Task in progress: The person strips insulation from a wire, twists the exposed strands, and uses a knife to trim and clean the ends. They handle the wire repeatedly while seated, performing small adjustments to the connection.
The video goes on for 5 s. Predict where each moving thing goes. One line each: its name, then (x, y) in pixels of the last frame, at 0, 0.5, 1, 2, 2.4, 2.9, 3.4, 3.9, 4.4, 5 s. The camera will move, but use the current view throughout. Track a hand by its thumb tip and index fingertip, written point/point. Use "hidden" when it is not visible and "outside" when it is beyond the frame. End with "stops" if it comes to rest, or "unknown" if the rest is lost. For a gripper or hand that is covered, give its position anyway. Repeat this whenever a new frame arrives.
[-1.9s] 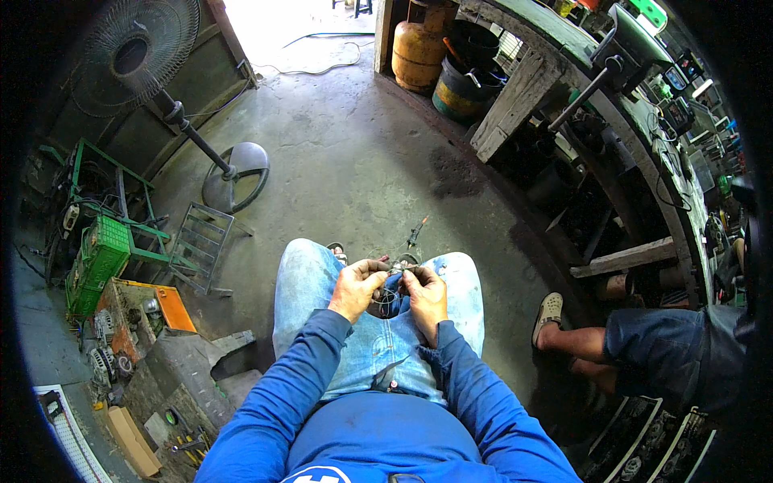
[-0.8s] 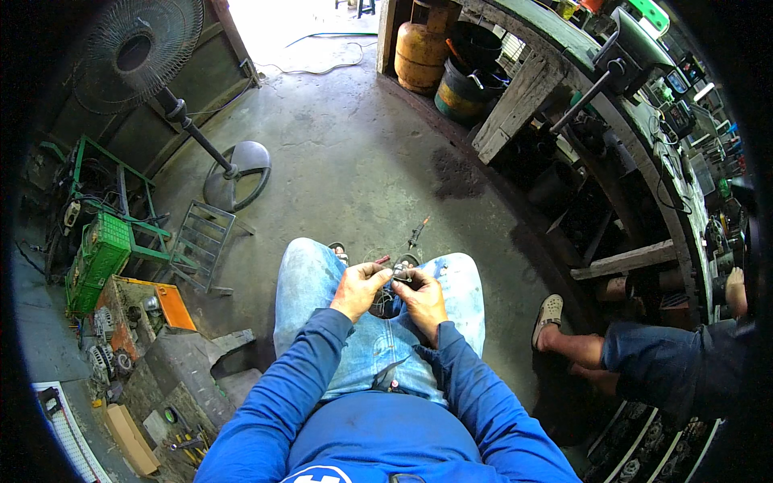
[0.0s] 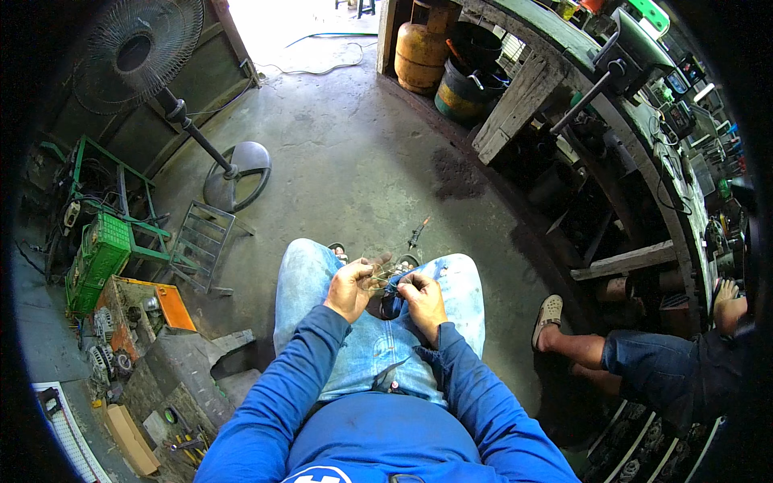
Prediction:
thin grey-green wire: (389, 278) (397, 271) (407, 266) (421, 243) (436, 266) (397, 278) (446, 249) (515, 209) (525, 182) (525, 288)
left hand: (368, 265)/(372, 263) (374, 263)/(376, 266) (380, 263)/(379, 265) (379, 260)/(380, 263) (383, 266)/(381, 265) (389, 273)/(384, 270) (383, 270)/(379, 269) (382, 271)/(379, 269) (386, 265)/(386, 267) (386, 263)/(387, 265)
right hand: (401, 287)/(400, 290) (430, 269)/(419, 267) (438, 264)/(439, 257) (454, 258)/(442, 255) (514, 251)/(512, 270) (402, 283)/(409, 281) (471, 245)/(457, 244) (672, 179)/(637, 144) (640, 403)/(719, 276) (681, 259)/(683, 241)

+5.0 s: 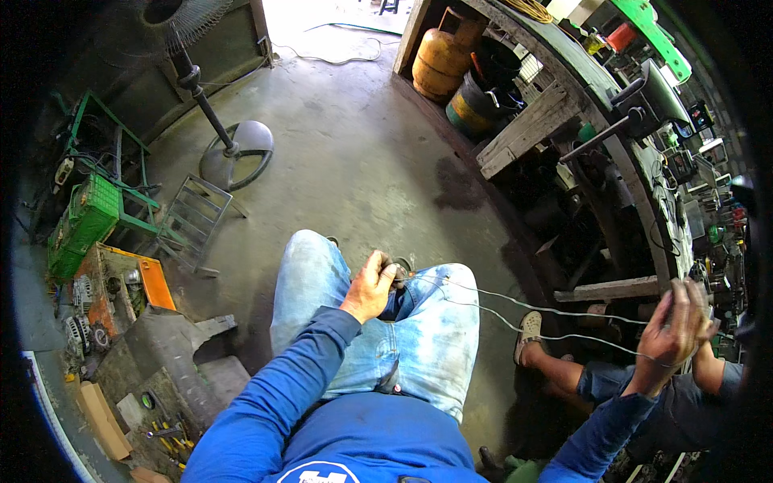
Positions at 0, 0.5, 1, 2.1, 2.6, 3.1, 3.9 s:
thin grey-green wire: (531, 307) (481, 346) (417, 285) (423, 266) (407, 273) (408, 287) (402, 269)
black-handled knife with rusty blade: hidden (406, 260) hidden (382, 253) (384, 236) (382, 238) (413, 240)
left hand: (393, 266)/(393, 268) (396, 273)/(396, 274) (394, 275)/(394, 273) (404, 284)/(398, 278) (389, 262)/(392, 259) (392, 262)/(398, 257) (381, 257)/(389, 254)
right hand: (670, 297)/(674, 282) (475, 437)/(469, 426) (419, 278)/(427, 270) (439, 252)/(440, 254) (423, 275)/(423, 278) (430, 290)/(435, 288) (416, 259)/(418, 248)

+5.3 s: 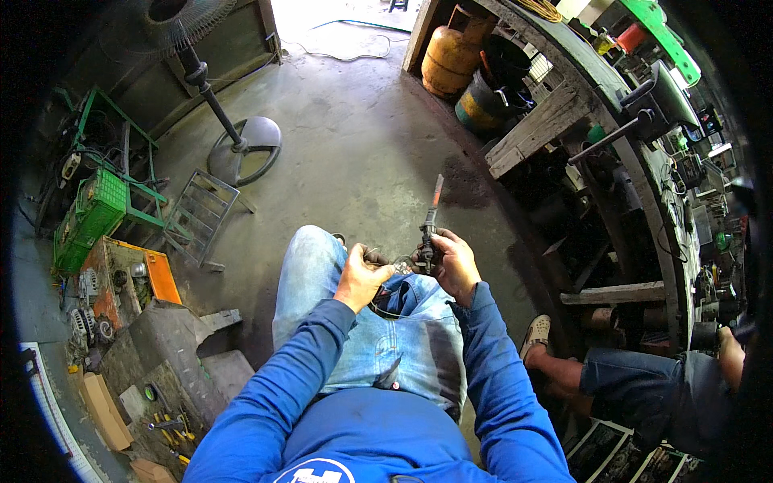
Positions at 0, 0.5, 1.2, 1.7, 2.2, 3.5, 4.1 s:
thin grey-green wire: (396, 268) (410, 270) (388, 275) (390, 316) (397, 317) (401, 264) (391, 270)
black-handled knife with rusty blade: (430, 222) (438, 220) (425, 236) (388, 285) (390, 289) (407, 278) (405, 228)
left hand: (390, 269)/(376, 257) (403, 275)/(397, 263) (379, 276)/(378, 268) (370, 259)/(368, 253) (380, 265)/(374, 256) (375, 252)/(371, 251) (369, 284)/(390, 264)
right hand: (433, 237)/(426, 234) (440, 246)/(433, 231) (405, 249)/(406, 240) (392, 263)/(382, 275) (409, 305)/(408, 285) (412, 274)/(419, 252) (412, 223)/(421, 207)

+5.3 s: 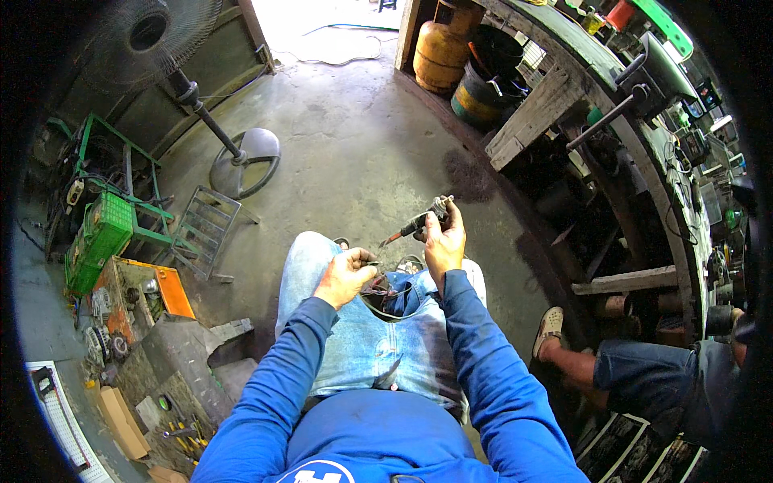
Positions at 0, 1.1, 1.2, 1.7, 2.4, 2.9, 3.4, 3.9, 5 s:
thin grey-green wire: (386, 293) (390, 302) (395, 304) (391, 307) (405, 325) (390, 265) (407, 261) (387, 305) (421, 245)
black-handled knife with rusty blade: (414, 225) (401, 259) (407, 256) (395, 258) (394, 269) (371, 297) (384, 281) (417, 271) (485, 252)
left hand: (374, 268)/(374, 263) (372, 264)/(374, 275) (374, 273)/(378, 278) (374, 264)/(373, 258) (390, 276)/(375, 278) (378, 261)/(372, 270) (374, 258)/(360, 267) (368, 258)/(375, 264) (364, 250)/(371, 259)
right hand: (431, 214)/(440, 200) (422, 234)/(412, 241) (432, 233)/(423, 239) (410, 237)/(403, 242) (399, 253)/(404, 255) (384, 270)/(378, 275) (397, 284)/(394, 264) (415, 276)/(409, 272) (493, 244)/(478, 241)

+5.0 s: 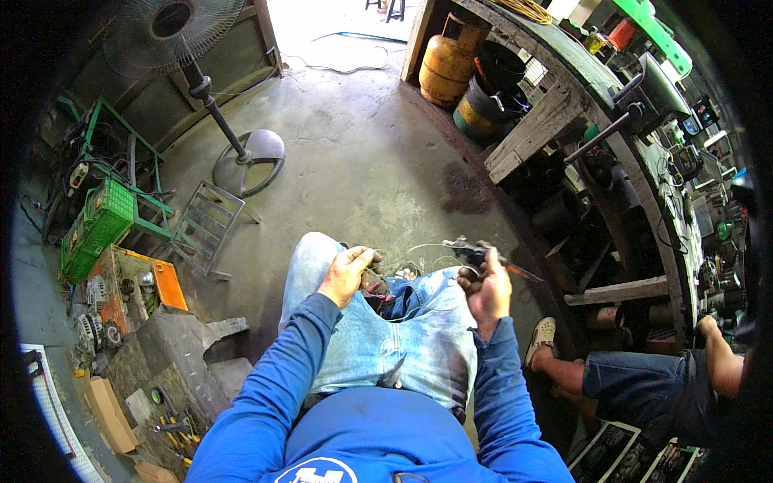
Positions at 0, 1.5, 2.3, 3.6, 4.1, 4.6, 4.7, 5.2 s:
thin grey-green wire: (425, 248) (511, 293) (490, 286) (494, 301) (495, 298) (496, 296) (495, 295) (489, 294)
black-handled knife with rusty blade: (486, 256) (674, 393) (449, 292) (412, 264) (408, 264) (419, 263) stops
left hand: (370, 250)/(376, 260) (335, 219)/(331, 181) (399, 280)/(399, 262) (379, 275)/(378, 272) (382, 280)/(383, 275) (384, 276)/(380, 270) (384, 274)/(381, 269) (387, 281)/(388, 277)
right hand: (494, 249)/(479, 246) (671, 388)/(672, 379) (423, 296)/(423, 288) (389, 277)/(390, 276) (387, 280)/(388, 279) (395, 275)/(396, 273) (395, 277)/(396, 275) (395, 280)/(395, 281)

